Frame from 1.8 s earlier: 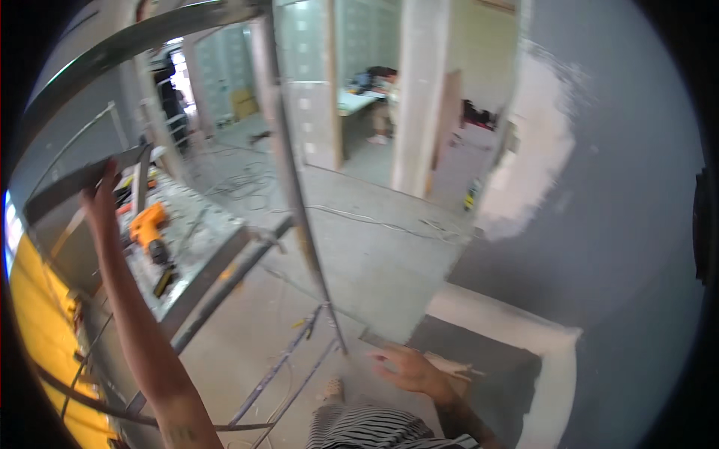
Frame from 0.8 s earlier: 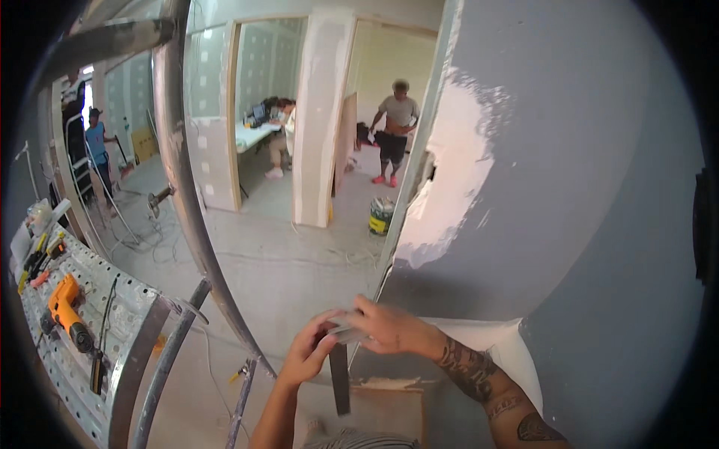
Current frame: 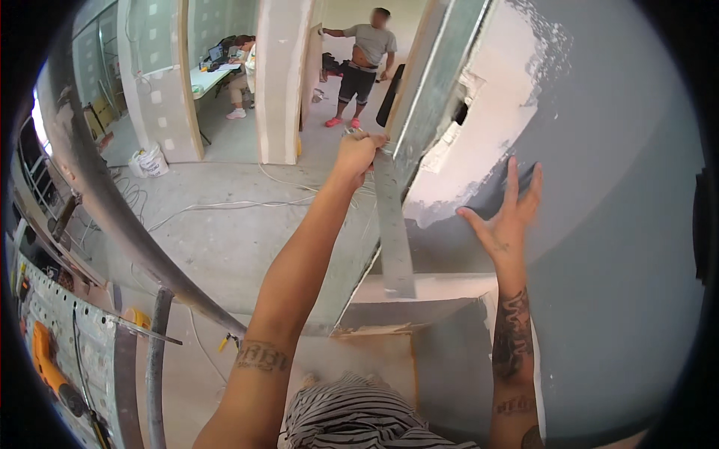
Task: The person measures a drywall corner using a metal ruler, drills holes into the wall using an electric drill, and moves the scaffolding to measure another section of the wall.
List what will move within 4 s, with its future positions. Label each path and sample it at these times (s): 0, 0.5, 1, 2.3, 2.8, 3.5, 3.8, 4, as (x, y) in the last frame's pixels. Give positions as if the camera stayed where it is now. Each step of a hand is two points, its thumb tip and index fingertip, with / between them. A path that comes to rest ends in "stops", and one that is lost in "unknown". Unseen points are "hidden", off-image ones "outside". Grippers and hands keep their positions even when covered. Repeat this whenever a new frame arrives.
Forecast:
metal try square ruler: (392, 219) (380, 232) (373, 230) (396, 223) (391, 213) (396, 210) (394, 221) (389, 227)
left hand: (383, 133)/(385, 136) (389, 136)/(391, 141) (380, 136)/(390, 139) (363, 162)/(406, 170) (360, 158)/(408, 165) (356, 159)/(423, 159) (363, 165)/(415, 170) (363, 157)/(400, 161)
right hand: (465, 207)/(514, 158) (459, 207)/(506, 161) (452, 209)/(502, 159) (405, 268)/(401, 255) (405, 274)/(397, 266) (409, 280)/(403, 272) (411, 281)/(402, 268) (413, 278)/(403, 265)

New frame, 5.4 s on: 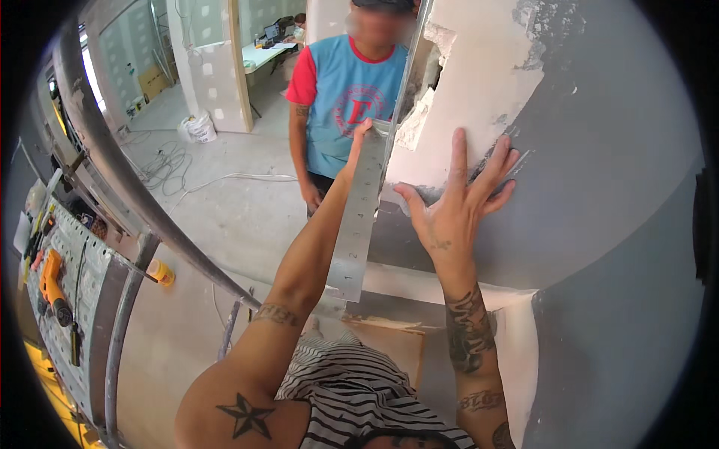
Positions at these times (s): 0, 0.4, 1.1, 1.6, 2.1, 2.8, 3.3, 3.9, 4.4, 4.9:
metal try square ruler: hidden hidden (385, 220) (368, 221) (311, 227) hidden (46, 313) (59, 269) stops

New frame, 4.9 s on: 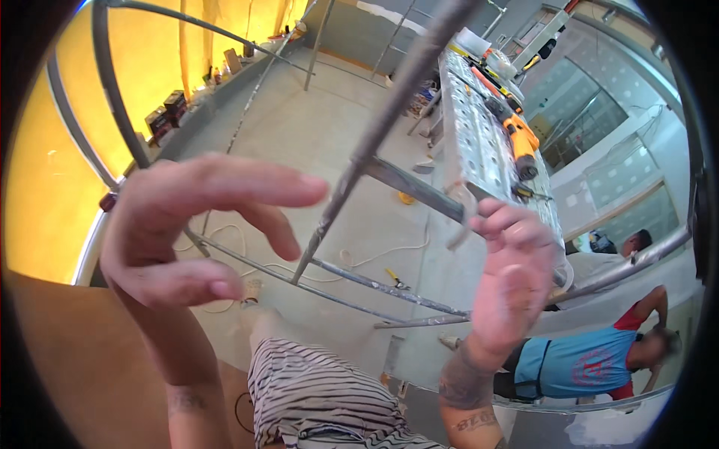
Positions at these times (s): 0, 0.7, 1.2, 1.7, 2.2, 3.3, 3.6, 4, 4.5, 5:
white plastic screw container: (472, 43) (472, 43) (480, 46) (478, 43) (476, 29) (511, 45) (525, 60) (548, 89) (565, 131) (548, 158)
clear plastic tub with green label: (500, 64) (500, 64) (506, 66) (503, 62) (498, 52) (530, 76) (542, 100) (565, 139) (576, 181) (582, 217)
white rectangular board: (493, 71) (493, 71) (494, 71) (485, 63) (479, 51) (507, 69) (521, 90) (544, 133) (541, 166) (518, 191)
left hand: (240, 298)/(305, 168) (385, 80)/(393, 81) (464, 42)/(476, 32) (466, 46)/(470, 40) (472, 28)/(476, 23) (512, 45)/(514, 37) (528, 60)/(533, 53) (551, 84)/(554, 74) (570, 133)/(571, 119) (573, 109)/(579, 113)
right hand: (515, 277)/(516, 223) (455, 53)/(480, 40) (421, 81)/(445, 89) (386, 159)/(393, 184) (425, 72)/(456, 64) (425, 96)/(462, 108) (425, 88)/(461, 98) (418, 91)/(447, 113) (556, 191)/(591, 186) (536, 213)/(577, 197)

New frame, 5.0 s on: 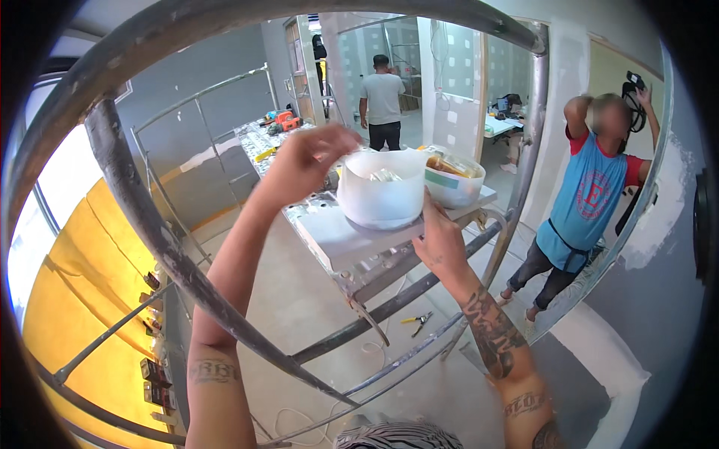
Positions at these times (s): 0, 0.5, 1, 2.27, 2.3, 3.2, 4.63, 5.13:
orange cordless drill: (348, 174) (343, 170) (332, 160) stops
white plastic screw container: (381, 190) (383, 208) (378, 188) (343, 225) (343, 225) (344, 223) hidden (311, 195)
clear plastic tub with green label: (453, 180) (443, 182) (444, 175) (413, 190) stops
white rectangular board: (393, 227) (383, 249) (383, 229) (377, 242) stops
left hand: (348, 153)/(356, 147) (325, 184)/(325, 161) (337, 187)/(344, 169) (318, 173)/(324, 175) (320, 181)/(324, 182) (301, 220)/(308, 220) (329, 182)/(331, 185) (327, 171)/(329, 174)
right hand: (417, 233)/(430, 185) (428, 247)/(433, 199) (418, 232)/(425, 183) (396, 239)/(387, 194) (396, 241)/(387, 199) (364, 275)/(367, 256) outside outside

